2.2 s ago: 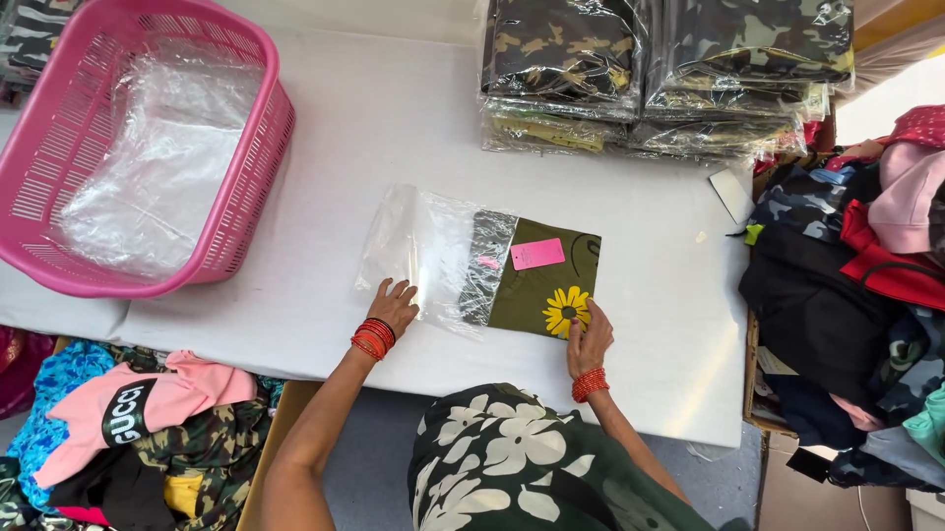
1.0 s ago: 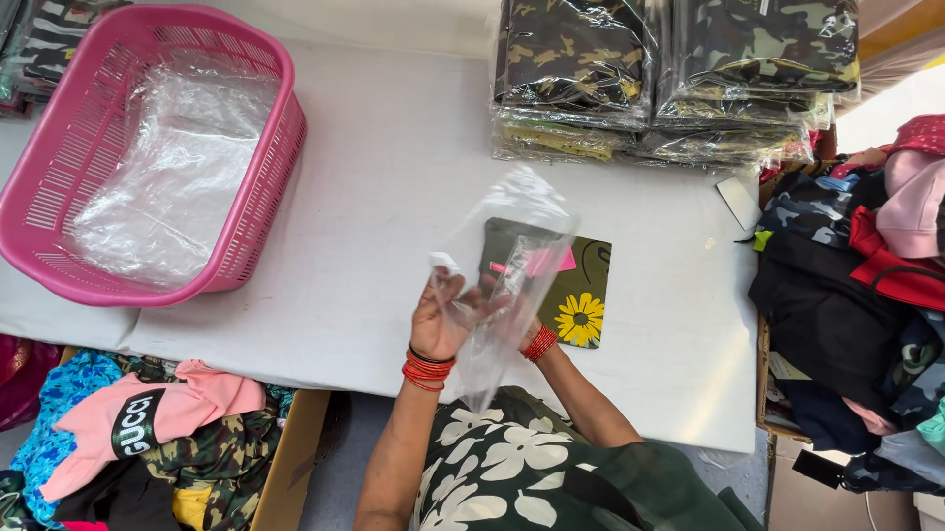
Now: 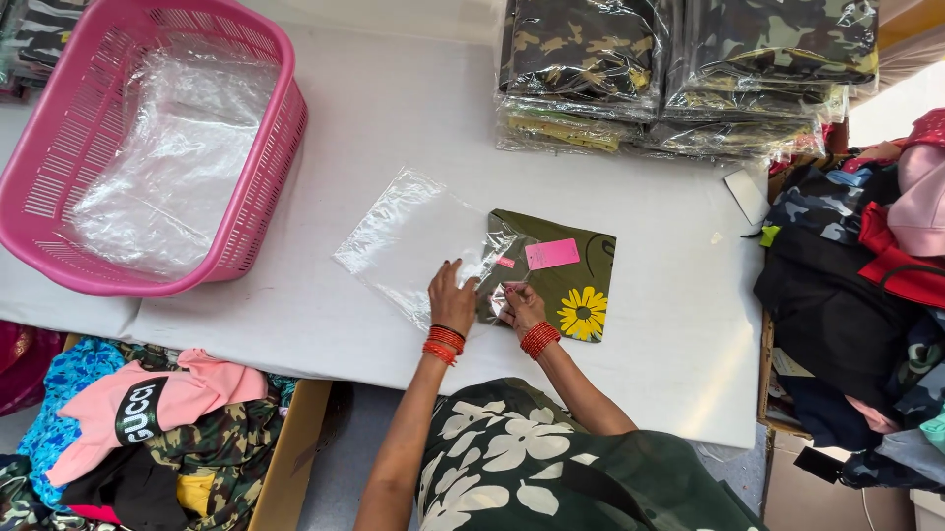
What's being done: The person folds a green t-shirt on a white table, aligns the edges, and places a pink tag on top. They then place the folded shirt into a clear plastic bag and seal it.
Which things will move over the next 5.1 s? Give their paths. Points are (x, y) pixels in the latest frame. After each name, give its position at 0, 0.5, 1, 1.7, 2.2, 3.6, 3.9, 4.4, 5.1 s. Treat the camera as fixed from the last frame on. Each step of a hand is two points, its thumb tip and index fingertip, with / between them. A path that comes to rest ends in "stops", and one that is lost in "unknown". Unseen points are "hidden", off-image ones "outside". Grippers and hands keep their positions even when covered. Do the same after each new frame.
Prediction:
green folded t-shirt with yellow flower and pink tag: (548, 276) (548, 276) (554, 265) (552, 258) (577, 288) (542, 253) (540, 254) (539, 231) (542, 273)
clear plastic bag: (428, 251) (379, 259) (383, 250) (383, 250) (383, 250) (383, 250) (383, 250) (429, 242) (437, 225)
left hand: (464, 290)/(468, 275) (450, 289)/(448, 255) (507, 234)/(506, 207) (513, 232)/(498, 223) (510, 267)/(504, 272) (551, 292)/(552, 293) (481, 269)/(469, 254) (501, 303)/(513, 278) (482, 287)/(485, 276)
right hand: (509, 289)/(507, 284) (513, 329)/(504, 333) (510, 297)/(508, 311) (539, 293)/(546, 296) (576, 339)/(580, 332) (545, 316)/(559, 284) (565, 311)/(568, 284) (586, 305)/(580, 271) (593, 329)/(581, 300)

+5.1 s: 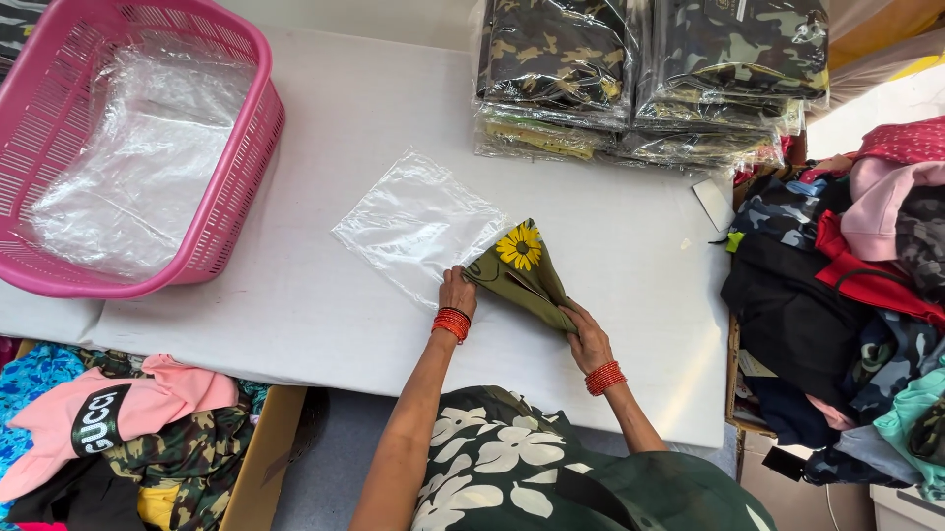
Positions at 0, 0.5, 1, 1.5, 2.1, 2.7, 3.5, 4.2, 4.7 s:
green folded t-shirt with yellow flower and pink tag: (521, 274) (526, 282) (526, 304) (523, 315) (486, 277) (492, 292) (490, 268) (484, 265) (481, 263)
clear plastic bag: (419, 229) (431, 220) (433, 242) (455, 258) (504, 283) (499, 298) (499, 277) (495, 272) (492, 269)
left hand: (464, 292)/(467, 281) (458, 279)/(487, 253) (475, 297)/(504, 263) (498, 313)/(533, 276) (549, 360)/(583, 320) (543, 375)/(578, 338) (518, 366)/(520, 332) (530, 340)/(553, 299) (531, 348)/(549, 308)
right hand: (572, 334)/(560, 305) (588, 338)/(576, 311) (591, 353)/(575, 326) (580, 357)/(561, 336) (537, 340)/(533, 312) (541, 316)/(544, 288) (517, 334)/(506, 301) (503, 278)/(500, 250) (516, 261)/(519, 245)

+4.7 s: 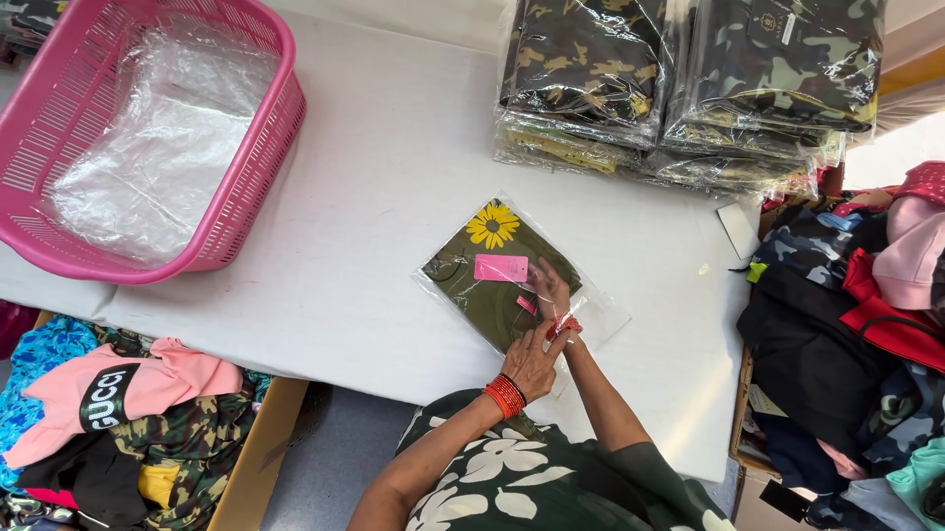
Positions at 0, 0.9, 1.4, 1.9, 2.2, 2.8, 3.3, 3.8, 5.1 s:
green folded t-shirt with yellow flower and pink tag: (499, 273) (510, 284) (555, 263) (568, 263) (575, 261) (567, 260) (540, 295) (532, 301) (598, 66)
clear plastic bag: (509, 280) (514, 293) (553, 273) (566, 282) (573, 273) (566, 263) (540, 297) (530, 303) (597, 67)
left hand: (544, 366)/(566, 329) (506, 372)/(489, 382) (492, 318)/(492, 317) (497, 322)/(493, 297) (497, 315)/(505, 299) (480, 287)/(483, 286) (450, 309)/(434, 301) (497, 342)/(476, 303) (519, 79)/(513, 58)
right hand: (535, 274)/(538, 257) (610, 295)/(620, 277) (620, 331)/(620, 329) (621, 348)/(631, 339) (636, 348)/(636, 326) (631, 333)/(631, 332) (520, 387)/(519, 378) (597, 307)/(619, 290) (638, 103)/(678, 66)

